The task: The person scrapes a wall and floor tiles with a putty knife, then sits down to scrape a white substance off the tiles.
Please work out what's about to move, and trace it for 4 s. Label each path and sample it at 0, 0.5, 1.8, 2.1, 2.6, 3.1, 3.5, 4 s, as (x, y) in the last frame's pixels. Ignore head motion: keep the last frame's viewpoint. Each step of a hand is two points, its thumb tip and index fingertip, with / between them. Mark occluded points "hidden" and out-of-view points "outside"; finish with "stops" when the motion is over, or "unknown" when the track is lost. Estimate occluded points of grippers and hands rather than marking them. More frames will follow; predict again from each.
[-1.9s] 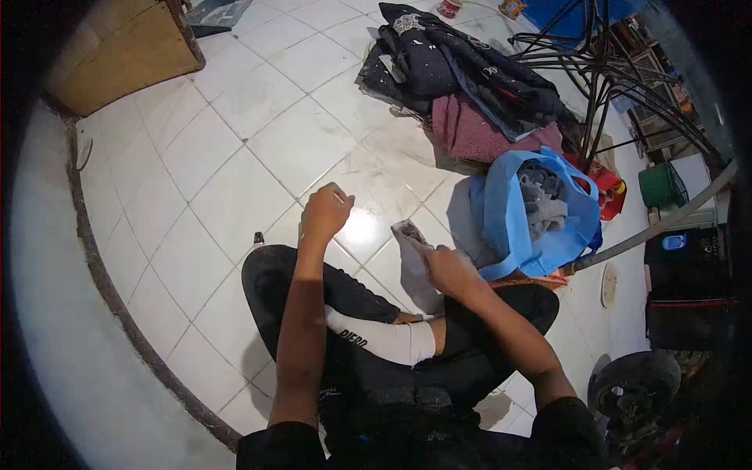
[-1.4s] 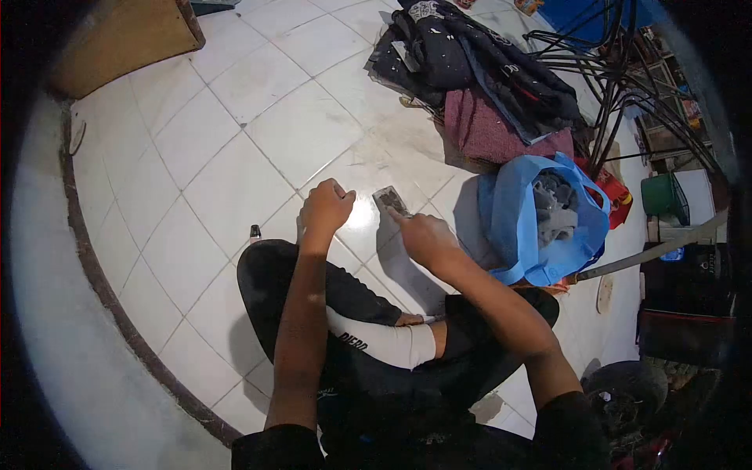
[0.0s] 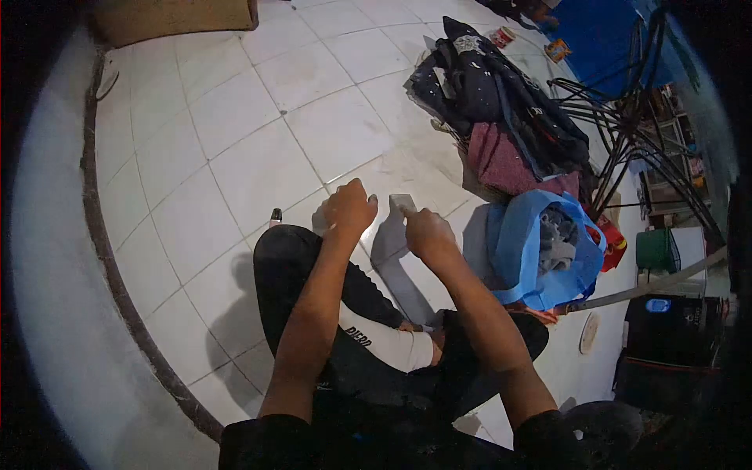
putty knife with green handle: (405, 209) (398, 182) (410, 230) (411, 208) (405, 194) (425, 234) (417, 199) (406, 182)
right hand: (415, 228)/(406, 213) (398, 203)/(397, 179) (418, 257)/(412, 235) (418, 224)/(413, 212) (407, 213)/(412, 207) (430, 251)/(432, 244) (426, 215)/(424, 204) (413, 196)/(417, 189)

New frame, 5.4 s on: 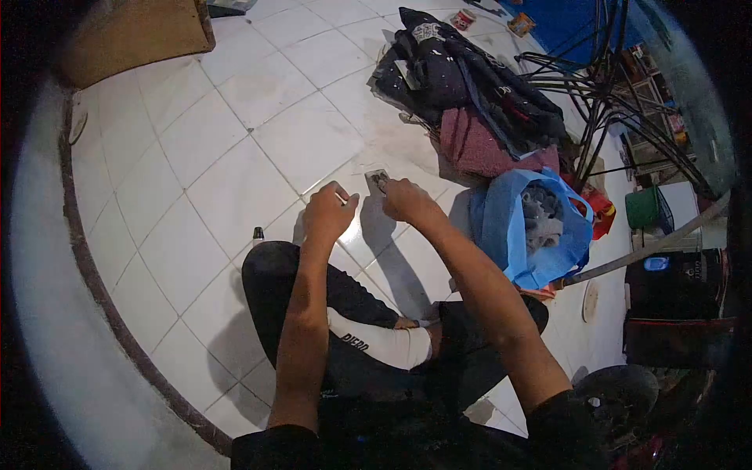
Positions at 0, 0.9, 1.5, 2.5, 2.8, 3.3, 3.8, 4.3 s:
putty knife with green handle: (381, 183) (418, 247) (430, 229) (346, 231) (354, 204) (347, 217) (350, 219) (345, 214)
white cigarette: (341, 199) (341, 203) (337, 199) (294, 183) (295, 182) (300, 183) (303, 182) (306, 182)
left hand: (357, 197)/(342, 201) (356, 204)/(342, 204) (353, 200)/(338, 203) (312, 169)/(306, 178) (313, 170)/(306, 178) (318, 171)/(313, 181) stops
right hand: (387, 200)/(386, 189) (433, 270)/(435, 247) (448, 204)/(440, 218) (332, 277)/(334, 268) (336, 254)/(335, 244) (335, 266)/(332, 256) (330, 264)/(336, 256) (334, 260)/(324, 249)

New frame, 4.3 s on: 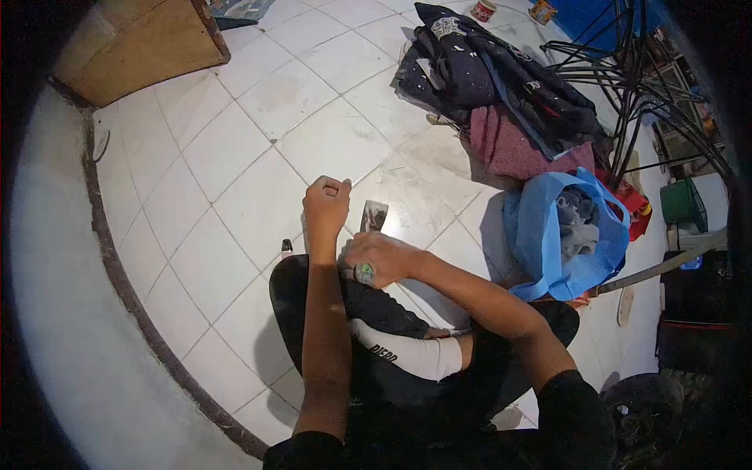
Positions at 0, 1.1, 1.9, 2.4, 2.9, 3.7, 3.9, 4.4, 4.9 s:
putty knife with green handle: (372, 226) (378, 209) (380, 206) (377, 212) (407, 254) (443, 294) (432, 294) (477, 253) (474, 241)
left hand: (347, 182)/(340, 191) (346, 180)/(341, 189) (347, 182)/(342, 191) (348, 181)/(342, 188) (349, 179)/(344, 187) (367, 190)/(362, 198) stops
right hand: (362, 273)/(352, 262) (356, 257)/(354, 244) (364, 257)/(358, 248) (364, 265)/(355, 254) (398, 277)/(404, 274) (464, 309)/(471, 297) (450, 313)/(457, 300) (487, 271)/(497, 267) (485, 256)/(497, 252)

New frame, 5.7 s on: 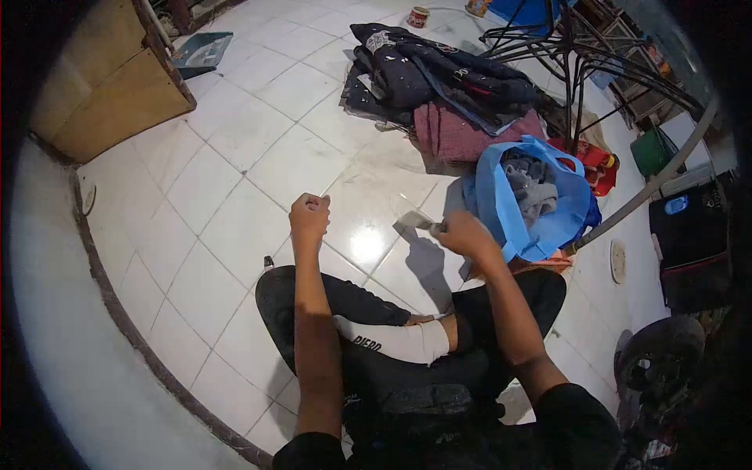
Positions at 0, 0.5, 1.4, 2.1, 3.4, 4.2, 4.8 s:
left hand: (327, 198)/(324, 205) (328, 198)/(325, 205) (329, 197)/(326, 204) (328, 195)/(325, 203) (387, 207)/(385, 217) (388, 212)/(382, 227) (362, 205)/(355, 218)
right hand: (436, 229)/(451, 232) (438, 223)/(450, 220) (419, 224)/(435, 224) (428, 224)/(444, 223) (427, 254)/(431, 241) (425, 257)/(426, 244) (435, 243)/(440, 243)

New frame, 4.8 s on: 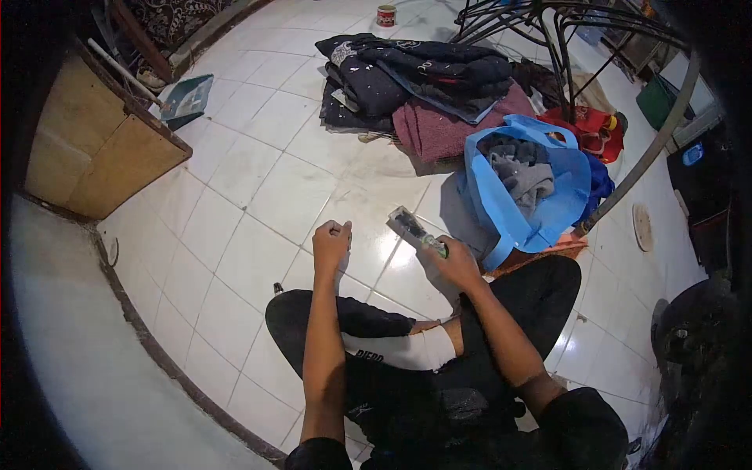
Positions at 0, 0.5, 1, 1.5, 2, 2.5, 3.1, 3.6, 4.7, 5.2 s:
putty knife with green handle: (416, 231) (422, 205) (403, 184) (408, 199) (398, 210) (378, 181) (401, 204) (413, 268) (427, 210) (426, 236)
right hand: (426, 250)/(435, 247) (431, 221)/(433, 208) (414, 194)/(411, 186) (422, 215)/(414, 197) (410, 223)/(413, 219) (384, 195)/(388, 190) (409, 227)/(407, 207) (425, 303)/(420, 268) (442, 211)/(438, 220) (443, 251)/(431, 236)

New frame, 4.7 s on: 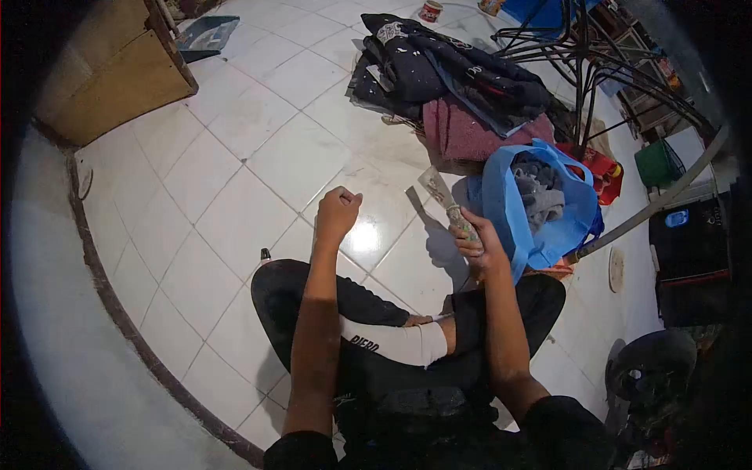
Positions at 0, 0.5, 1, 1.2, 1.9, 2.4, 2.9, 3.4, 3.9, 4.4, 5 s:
putty knife with green handle: (449, 206) (437, 230) (434, 223) (430, 221) (402, 192) (420, 206) (433, 230) stops
left hand: (360, 198)/(353, 204) (358, 197)/(351, 205) (359, 194)/(352, 203) (361, 197)/(355, 203) (364, 198)/(354, 205) (355, 195)/(348, 203) outside/(508, 435) (607, 464)/(612, 426) (648, 422)/(645, 398) (647, 416)/(645, 392) (501, 236)/(484, 243)
right hand: (463, 210)/(457, 217) (452, 249)/(442, 232) (449, 240)/(454, 226) (445, 239)/(450, 227) (417, 207)/(423, 206) (429, 216)/(433, 205) (437, 247)/(446, 234) (437, 246)/(445, 235) (438, 248)/(443, 235) (436, 248)/(439, 237) (432, 253)/(434, 243)

